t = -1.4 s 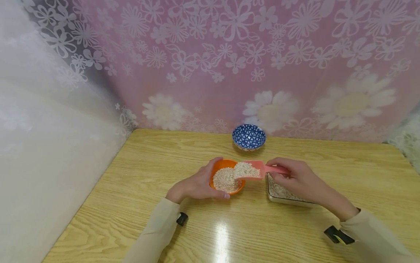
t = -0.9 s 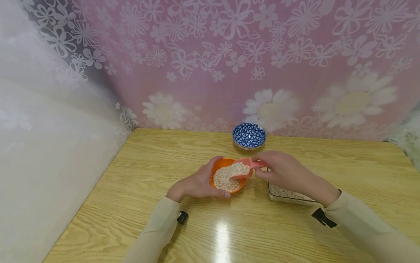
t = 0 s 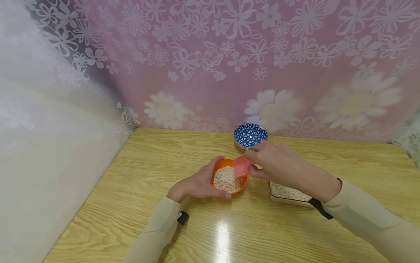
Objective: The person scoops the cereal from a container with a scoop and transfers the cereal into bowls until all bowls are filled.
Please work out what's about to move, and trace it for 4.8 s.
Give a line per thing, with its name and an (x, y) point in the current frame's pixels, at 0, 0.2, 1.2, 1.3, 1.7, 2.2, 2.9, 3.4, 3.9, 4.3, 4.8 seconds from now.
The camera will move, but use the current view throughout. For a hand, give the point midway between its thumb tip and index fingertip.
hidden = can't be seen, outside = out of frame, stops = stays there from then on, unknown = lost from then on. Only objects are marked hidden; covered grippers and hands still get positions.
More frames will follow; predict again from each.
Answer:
pink plastic scoop: (242, 166) (242, 165) (277, 164) (283, 164) (306, 169) (305, 177) (320, 176) (322, 172) (313, 177) (309, 181) (308, 181)
left hand: (232, 175) (232, 175) (246, 164) (251, 165) (274, 173) (291, 179) stops
right hand: (256, 165) (256, 165) (296, 168) (303, 169) (325, 174) (323, 180) (338, 177) (336, 174) (325, 178) (323, 181) (323, 183)

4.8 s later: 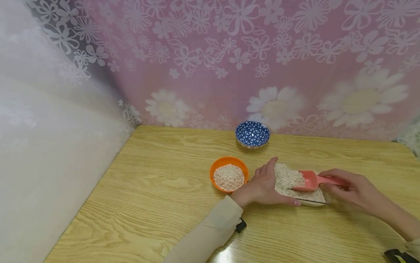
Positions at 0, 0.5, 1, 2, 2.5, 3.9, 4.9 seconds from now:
pink plastic scoop: (310, 180) (315, 177) (325, 164) (287, 157) (261, 158) (242, 164) (257, 162)
left hand: (292, 177) (292, 176) (277, 163) (233, 172) stops
right hand: (325, 183) (333, 178) (343, 169) (307, 159) (279, 158) (253, 163) (277, 163)

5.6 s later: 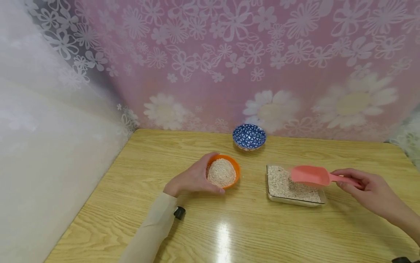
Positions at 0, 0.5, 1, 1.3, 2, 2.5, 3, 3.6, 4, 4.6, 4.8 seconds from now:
pink plastic scoop: (316, 176) (314, 181) (309, 181) (300, 183) (320, 181) (314, 182) (306, 184) stops
orange bowl: (222, 172) (208, 155) (200, 150) stops
left hand: (226, 170) (213, 155) (204, 149) (203, 145) (242, 138) (248, 138) (250, 136) (252, 136) (252, 137) (254, 139) (252, 144)
right hand: (336, 178) (334, 182) (328, 182) (319, 184) (335, 180) (323, 181) (320, 184) stops

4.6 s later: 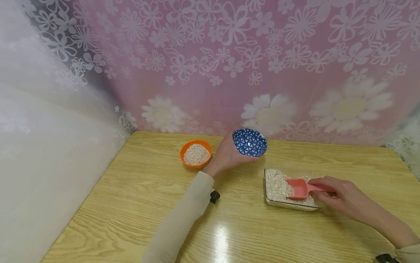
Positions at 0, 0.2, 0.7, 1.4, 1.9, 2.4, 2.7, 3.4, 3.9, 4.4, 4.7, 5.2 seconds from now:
pink plastic scoop: (301, 188) (302, 188) (302, 188) (302, 188) (303, 189) (311, 185) (313, 186) (302, 188) (296, 188) (296, 187) (299, 186) (314, 173)
blue patterned bowl: (249, 143) (248, 147) (240, 170) (225, 177) stops
left hand: (252, 142) (250, 147) (241, 169) (226, 177) (237, 168) (281, 179) (284, 182) stops
right hand: (315, 189) (314, 189) (314, 189) (314, 189) (317, 189) (326, 184) (324, 184) (314, 188) (306, 190) (309, 189) (315, 186) (329, 178)

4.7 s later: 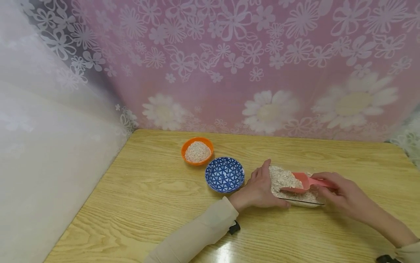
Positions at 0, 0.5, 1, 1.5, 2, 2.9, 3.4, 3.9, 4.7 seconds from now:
pink plastic scoop: (301, 183) (316, 169) (312, 170) (314, 168) (309, 167) (283, 166) (262, 168) (255, 170) (253, 166)
blue patterned bowl: (224, 175) (224, 175) (224, 175) (224, 175) (226, 175) (239, 177) (240, 177) (239, 178) (235, 177)
left hand: (284, 180) (284, 180) (285, 180) (275, 172) (231, 173) (239, 177) (240, 176) (240, 176) (235, 176)
right hand: (317, 183) (331, 175) (330, 175) (332, 172) (327, 170) (302, 168) (279, 168) (266, 168) (268, 166)

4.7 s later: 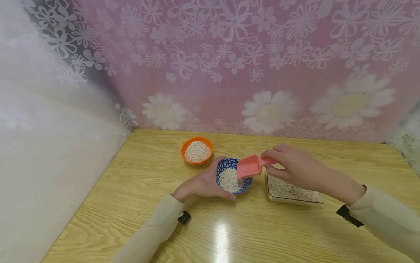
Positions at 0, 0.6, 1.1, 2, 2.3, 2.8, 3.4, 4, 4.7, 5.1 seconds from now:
pink plastic scoop: (253, 166) (269, 166) (292, 171) (315, 176) (320, 176) (311, 179) (296, 180) (293, 181) (301, 180) (307, 177)
left hand: (234, 175) (238, 168) (257, 168) (289, 179) (286, 179) (286, 179) (287, 179) (287, 179) (286, 178) (273, 169)
right hand: (267, 165) (286, 168) (309, 173) (332, 176) (333, 175) (321, 176) (310, 181) (306, 182) (318, 181) (325, 179)

